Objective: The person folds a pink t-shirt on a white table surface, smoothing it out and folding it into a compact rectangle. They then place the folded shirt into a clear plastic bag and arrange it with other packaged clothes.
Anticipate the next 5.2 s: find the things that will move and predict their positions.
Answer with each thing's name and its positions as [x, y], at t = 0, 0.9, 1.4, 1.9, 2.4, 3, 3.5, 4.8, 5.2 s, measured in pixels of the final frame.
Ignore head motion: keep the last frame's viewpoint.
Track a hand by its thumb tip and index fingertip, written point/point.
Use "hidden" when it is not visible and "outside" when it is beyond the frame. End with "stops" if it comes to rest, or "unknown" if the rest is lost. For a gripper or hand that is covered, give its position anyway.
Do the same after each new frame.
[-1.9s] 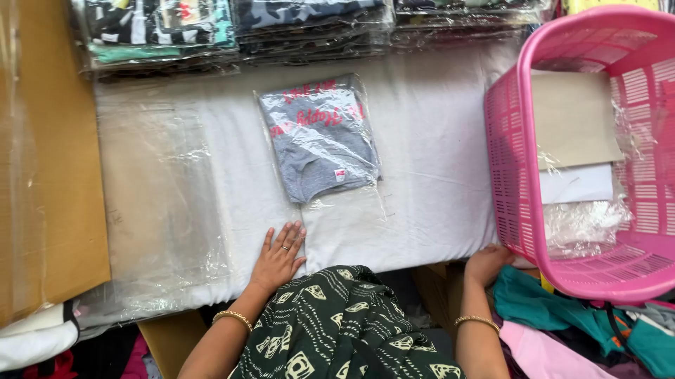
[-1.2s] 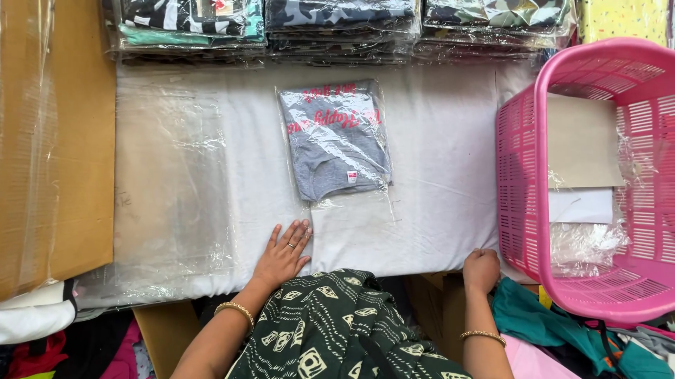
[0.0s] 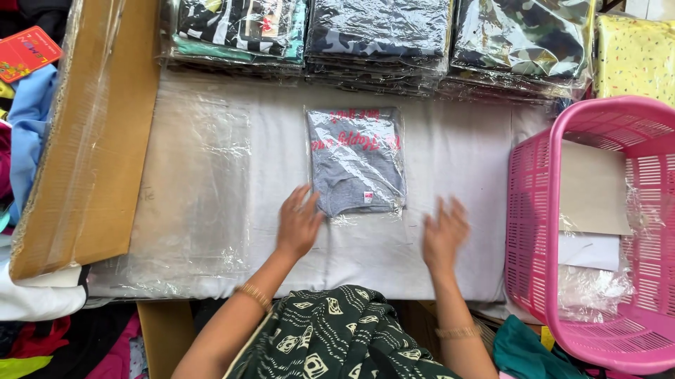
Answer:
left hand: [321, 213]/[318, 193] [359, 230]/[368, 221] [312, 200]/[308, 191] [323, 213]/[321, 208] [333, 184]/[324, 167] [373, 214]/[366, 184] [344, 211]/[341, 182] [304, 220]/[310, 215] [303, 212]/[302, 212]
right hand: [425, 217]/[440, 198] [357, 249]/[357, 233] [367, 207]/[385, 183] [369, 204]/[395, 182] [346, 272]/[344, 249] [416, 204]/[402, 204] [386, 189]/[404, 165] [397, 224]/[391, 211] [397, 216]/[395, 215]

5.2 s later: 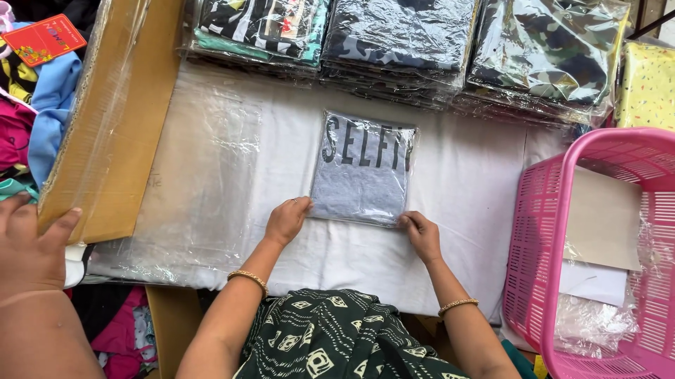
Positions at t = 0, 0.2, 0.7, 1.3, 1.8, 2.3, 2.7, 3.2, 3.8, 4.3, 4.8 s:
grey printed t-shirt in clear plastic bag: [363, 169] [363, 170] [363, 169] [365, 170] [366, 164] [366, 166] [369, 163] [361, 156] [362, 175] [363, 175] [368, 170]
left hand: [310, 206]/[309, 206] [313, 196]/[308, 199] [356, 221]/[359, 195] [343, 215]/[336, 184] [362, 168]/[354, 139] [361, 170]/[355, 143] [361, 168]/[356, 140] [359, 191]/[367, 178] [327, 175]/[327, 159] [319, 176]/[305, 151] [361, 175]/[350, 143]
right hand: [404, 218]/[401, 216] [402, 208]/[403, 212] [401, 206]/[416, 197] [370, 213]/[384, 188] [372, 199]/[386, 177] [365, 175]/[367, 152] [367, 173]/[370, 150] [448, 166]/[440, 152] [412, 183]/[423, 171] [404, 194]/[417, 179] [365, 169]/[376, 146]

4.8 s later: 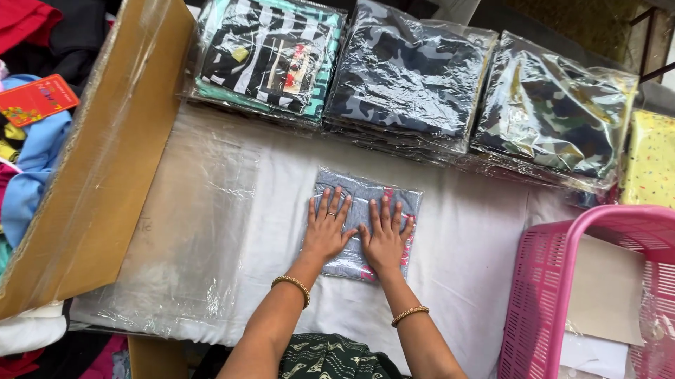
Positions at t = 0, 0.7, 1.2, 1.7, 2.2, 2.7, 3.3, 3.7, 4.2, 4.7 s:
grey printed t-shirt in clear plastic bag: [364, 225] [364, 229] [373, 227] [329, 216] outside [271, 39] [271, 43] [261, 47] [266, 36] [250, 41]
left hand: [356, 229]/[348, 196] [358, 231]/[351, 197] [342, 213]/[327, 204] [325, 194]/[325, 180] outside [268, 77]/[266, 72] [258, 81]/[253, 73] [228, 70]/[234, 58] [223, 28]/[226, 17] [253, 17]/outside
right hand: [361, 225]/[374, 201] [364, 225]/[377, 201] [418, 243]/[422, 235] [403, 249]/[408, 240] [326, 256]/[335, 231] stops

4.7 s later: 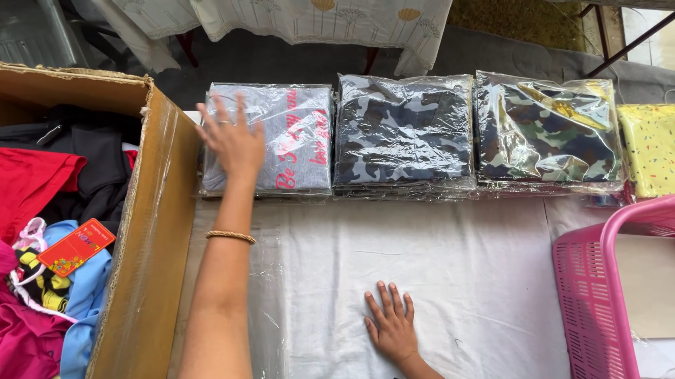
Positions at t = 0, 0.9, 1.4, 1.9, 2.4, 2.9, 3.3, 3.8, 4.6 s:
pink t-shirt: [23, 332] [23, 332] outside [402, 255] [421, 280] [376, 296] [351, 349] [383, 325] [349, 273]
left hand: [249, 119]/[221, 91] outside outside outside/[407, 347] [389, 333]/[377, 306] [337, 352]/[350, 346] [292, 323]/[306, 316] outside/[404, 368] [248, 303]/[216, 287]
right hand: [366, 318]/[367, 291] [360, 333]/[362, 303] [359, 314]/[361, 287] [433, 295]/[412, 284] [403, 327]/[405, 308] [390, 332]/[387, 308] [471, 302]/[473, 295] [415, 304]/[403, 299] [449, 288]/[443, 244]

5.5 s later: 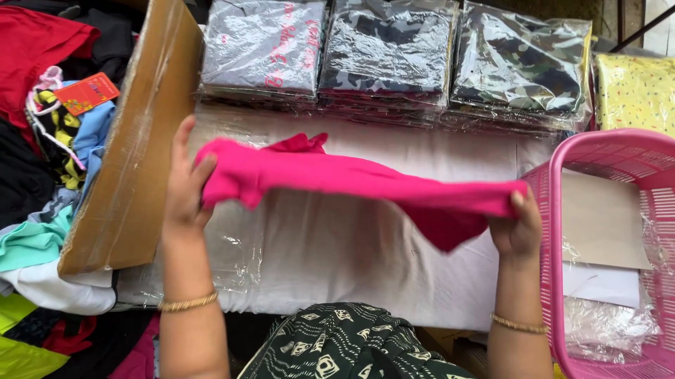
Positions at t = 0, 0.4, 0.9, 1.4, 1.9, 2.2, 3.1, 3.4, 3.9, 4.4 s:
pink t-shirt: [353, 181] [370, 111] [350, 191] [346, 188] [349, 191] [346, 180] [357, 186] [355, 192] [363, 199] [363, 200]
left hand: [216, 159]/[192, 120] [215, 80]/[213, 60] [267, 251]/[271, 239] [257, 208]/[260, 207] [263, 243]/[252, 237] [245, 194]/[248, 193] [265, 212]/[253, 206] [256, 224]/[243, 224] [334, 240]/[327, 214] [257, 235]/[254, 241]
right hand: [516, 198]/[509, 195] [554, 152]/[553, 146] [460, 241]/[463, 243] [462, 222]/[460, 215] [441, 235]/[448, 234] [457, 202]/[455, 201] [456, 231]/[464, 229] [457, 238]/[466, 233] [381, 247]/[386, 222] [422, 237]/[432, 216]

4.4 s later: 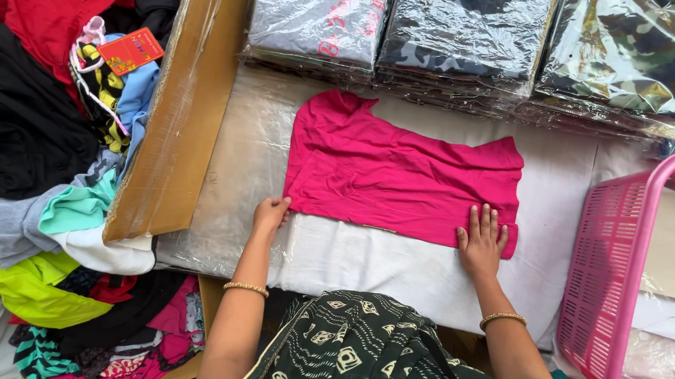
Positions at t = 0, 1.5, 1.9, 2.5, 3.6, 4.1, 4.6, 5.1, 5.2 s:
left hand: [285, 197]/[283, 202] [319, 104]/[316, 98] [342, 89]/[342, 89] [307, 124]/[313, 124] [319, 128]/[324, 117] [321, 135]/[322, 124] [311, 191]/[318, 190] [347, 153]/[338, 129] [335, 143]/[324, 118]
right hand: [459, 227]/[475, 205] [521, 157]/[530, 151] [516, 147]/[524, 141] [518, 187]/[523, 181] [510, 173]/[520, 169] [457, 178]/[468, 161] [455, 178]/[466, 159] [448, 179]/[463, 157] [484, 175]/[500, 159]

